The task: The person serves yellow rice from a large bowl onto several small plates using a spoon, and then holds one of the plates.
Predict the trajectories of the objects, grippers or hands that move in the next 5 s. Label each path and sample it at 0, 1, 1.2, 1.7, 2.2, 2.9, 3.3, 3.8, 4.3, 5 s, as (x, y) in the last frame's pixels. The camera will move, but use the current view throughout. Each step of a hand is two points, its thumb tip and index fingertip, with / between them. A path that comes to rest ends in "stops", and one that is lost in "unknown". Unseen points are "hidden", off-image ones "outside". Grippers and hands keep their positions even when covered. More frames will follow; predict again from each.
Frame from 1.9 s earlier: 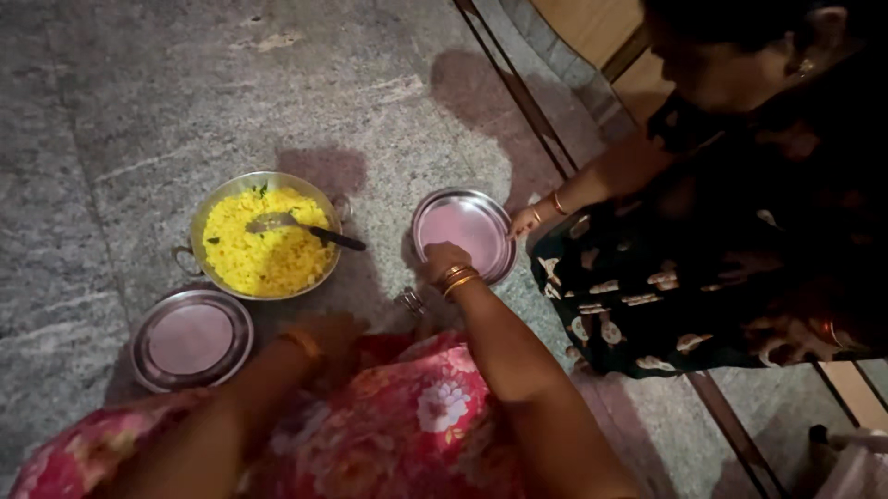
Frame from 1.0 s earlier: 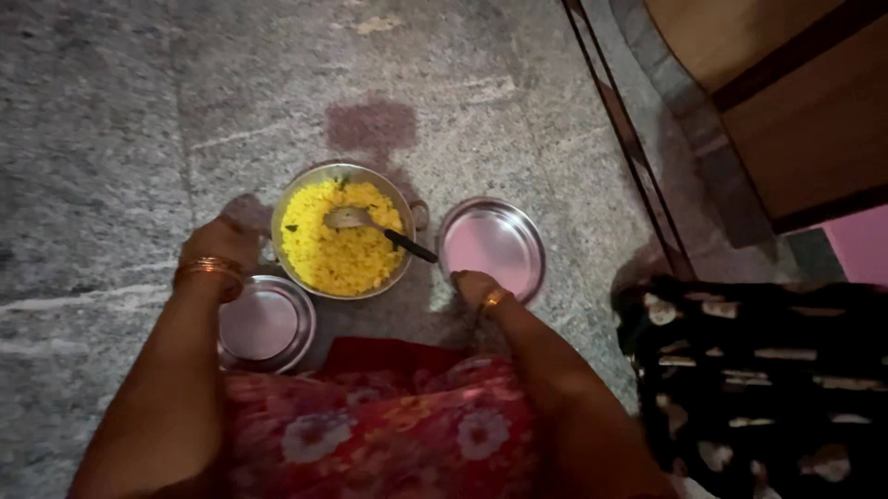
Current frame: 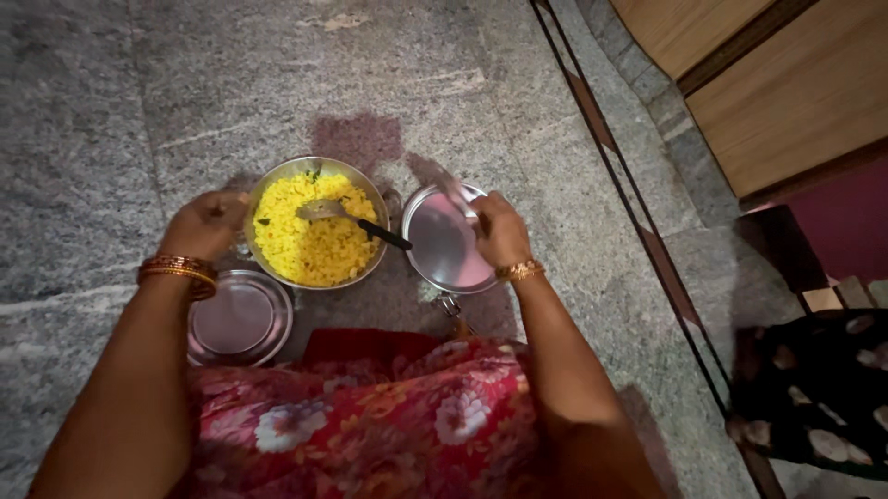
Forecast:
round steel plate: (444, 187) (188, 154) (195, 159) (185, 160) (157, 164) (130, 169) (148, 169) (119, 206) (125, 223) (142, 220)
round steel plate: (451, 243) (451, 243) (460, 243) (457, 239) (507, 206) (590, 272) (574, 302) (570, 301) (571, 300) (598, 255)
left hand: (244, 203)/(245, 202) (134, 181)/(121, 171) (139, 180)/(126, 171) (122, 184)/(117, 176) (61, 197)/(75, 179) (57, 206)/(58, 201) (77, 201)/(75, 200) (70, 219)/(69, 239) (111, 234)/(93, 256) (130, 214)/(91, 225)
right hand: (474, 224)/(469, 210) (412, 279)/(419, 273) (422, 276)/(422, 273) (423, 254)/(428, 248) (532, 209)/(545, 205) (568, 242)/(575, 253) (535, 295)/(535, 292) (528, 299)/(529, 299) (527, 295)/(533, 297) (596, 229)/(598, 235)

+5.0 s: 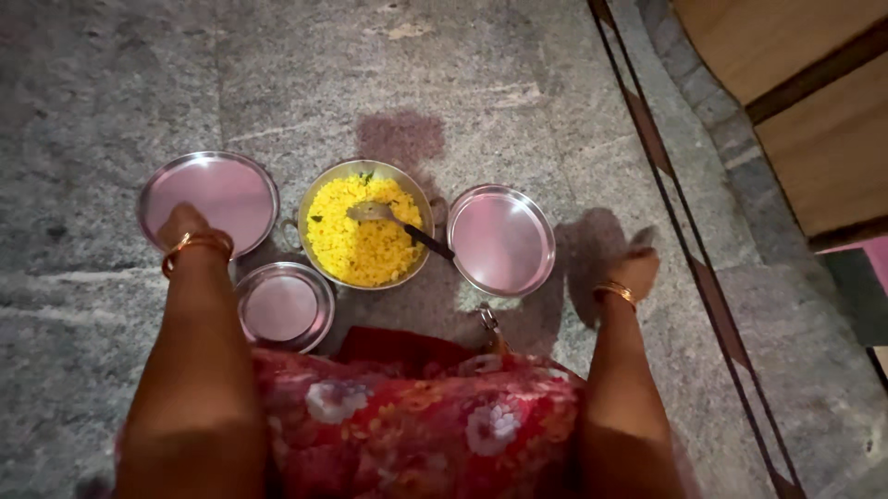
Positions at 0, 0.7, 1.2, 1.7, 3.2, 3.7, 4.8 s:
round steel plate: (631, 270) (599, 130) (244, 170) (204, 209) (277, 351) (92, 352) (165, 340)
left hand: (200, 200)/(167, 208) (89, 489)/(51, 480) outside/(27, 475) (98, 493)/(95, 463) (135, 380)/(179, 355) (57, 418)/(32, 397) (173, 376)/(132, 381)
right hand: (631, 245)/(633, 251) (594, 175)/(632, 194) (258, 291)/(305, 282) (209, 315)/(218, 303) (389, 391)/(384, 394) (448, 243)/(440, 225) (395, 279)/(397, 278)

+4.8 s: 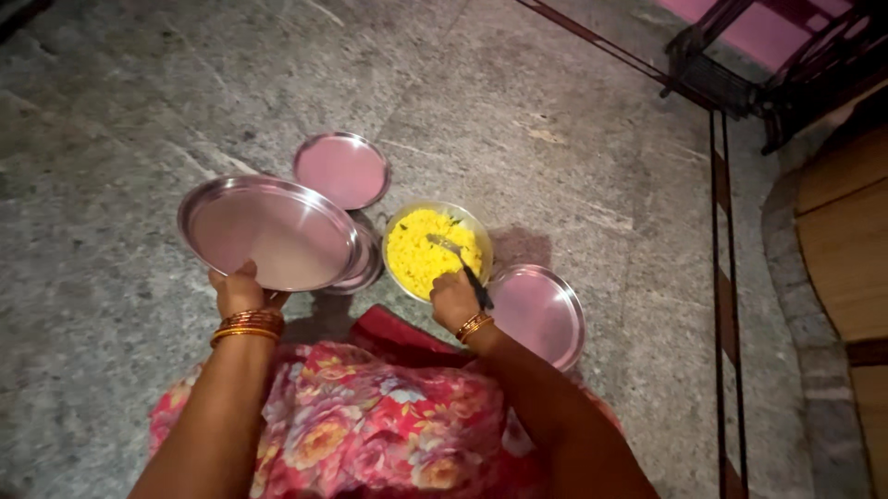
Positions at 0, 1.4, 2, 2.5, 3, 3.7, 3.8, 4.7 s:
round steel plate: (269, 233) (317, 246) (310, 232) (369, 265) (351, 259) (315, 246) (314, 245) (352, 255)
black-handled serving spoon: (462, 262) (448, 274) (470, 269) (447, 257) (475, 226) (447, 269) (451, 274) (445, 233)
left hand: (251, 265)/(223, 253) (286, 263)/(275, 251) (274, 262)/(253, 249) (314, 275)/(313, 270) (295, 271)/(296, 269) (270, 278)/(268, 273) (269, 277)/(267, 272) (299, 282)/(298, 273)
right hand: (438, 301)/(439, 301) (450, 277)/(451, 278) (477, 272)/(475, 270) (459, 266)/(458, 253) (488, 244)/(485, 236) (452, 283)/(453, 282) (455, 279)/(458, 278) (466, 259)/(464, 246)

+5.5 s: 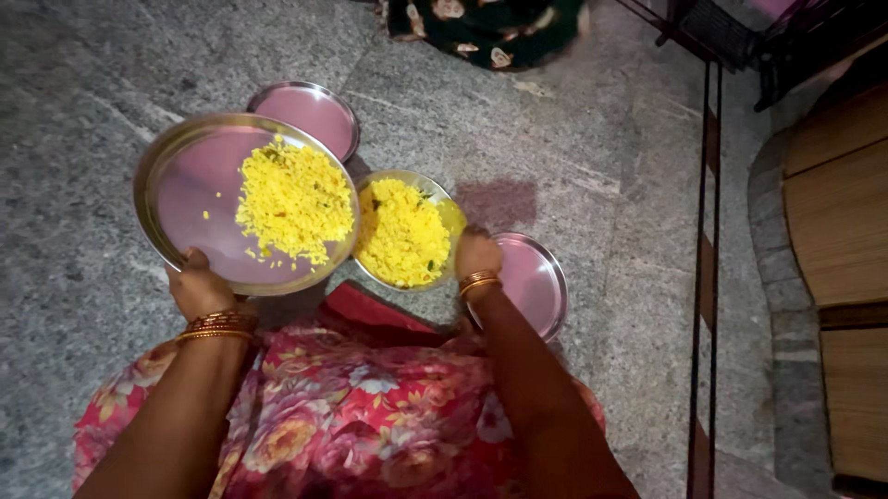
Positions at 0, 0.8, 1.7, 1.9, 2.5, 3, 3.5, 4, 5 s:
round steel plate: (247, 204) (250, 207) (300, 215) (302, 211) (319, 222) (304, 213) (315, 221) (256, 197) (280, 210)
black-handled serving spoon: (461, 229) (444, 238) (427, 210) (389, 230) (409, 196) (380, 231) (419, 191) (458, 229) (442, 209)
left hand: (194, 247)/(185, 231) (194, 248)/(191, 235) (237, 243)/(237, 231) (238, 242)/(237, 228) (250, 249)/(256, 240) (240, 240)/(245, 229) (242, 242)/(251, 235) (201, 238)/(191, 222) (226, 243)/(218, 230)
right hand: (469, 238)/(471, 237) (454, 249)/(455, 244) (443, 234)/(443, 221) (405, 248)/(405, 234) (439, 228)/(428, 209) (416, 237)/(396, 233) (438, 224)/(436, 207) (464, 240)/(464, 239) (451, 232)/(460, 219)

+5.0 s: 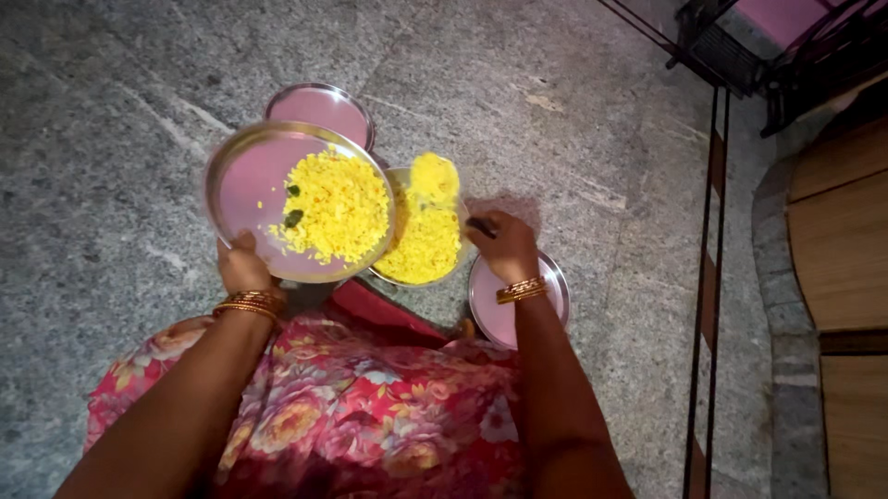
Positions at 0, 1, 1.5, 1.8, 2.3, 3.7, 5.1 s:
round steel plate: (300, 202) (313, 211) (203, 236) outside hidden hidden hidden
black-handled serving spoon: (459, 209) (458, 198) (444, 235) (441, 228) (457, 229) (460, 235) (479, 251)
steel pan of yellow rice: (415, 230) (415, 230) (415, 230) (415, 230) (415, 230) (415, 230) (436, 208)
left hand: (246, 232)/(239, 219) (247, 238)/(248, 227) (123, 296)/(152, 286) outside outside outside (395, 253)/(390, 245)
right hand: (467, 232)/(476, 220) (465, 222)/(466, 210) (456, 245)/(458, 241) (449, 240)/(449, 233) (467, 241)/(465, 232) (471, 250)/(474, 243) (490, 255)/(486, 250)

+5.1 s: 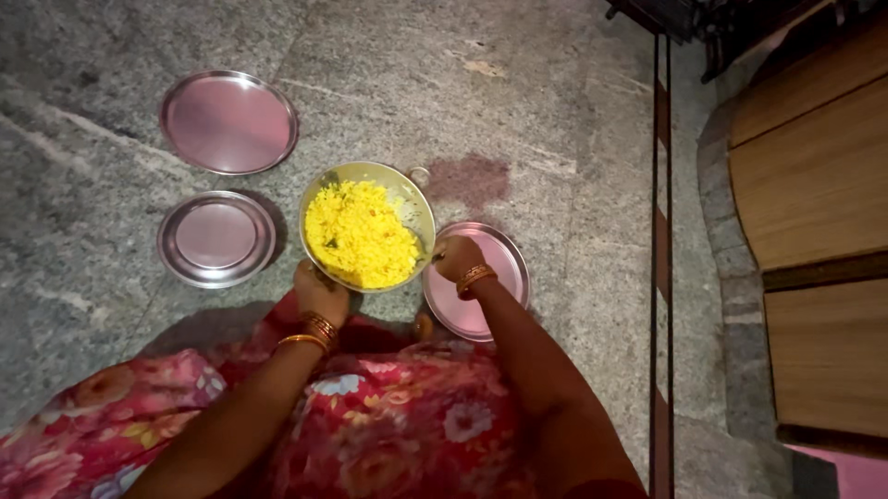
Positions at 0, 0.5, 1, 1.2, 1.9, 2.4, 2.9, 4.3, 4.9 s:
black-handled serving spoon: (427, 256) (415, 248) (422, 247) (453, 246) (511, 289) (522, 258) (442, 220) (492, 267) (525, 280)
left hand: (333, 274)/(325, 266) (328, 273)/(307, 253) (328, 261)/(308, 253) (332, 264)/(331, 259) (332, 265)/(340, 276) (326, 262)/(327, 267) (335, 261)/(328, 256) stops
right hand: (440, 260)/(435, 255) (425, 250)/(422, 241) (438, 255)/(433, 244) (463, 260)/(461, 250) (524, 304)/(524, 300) (533, 274)/(530, 269) (444, 229)/(443, 223) (506, 280)/(504, 275) (536, 291)/(532, 284)

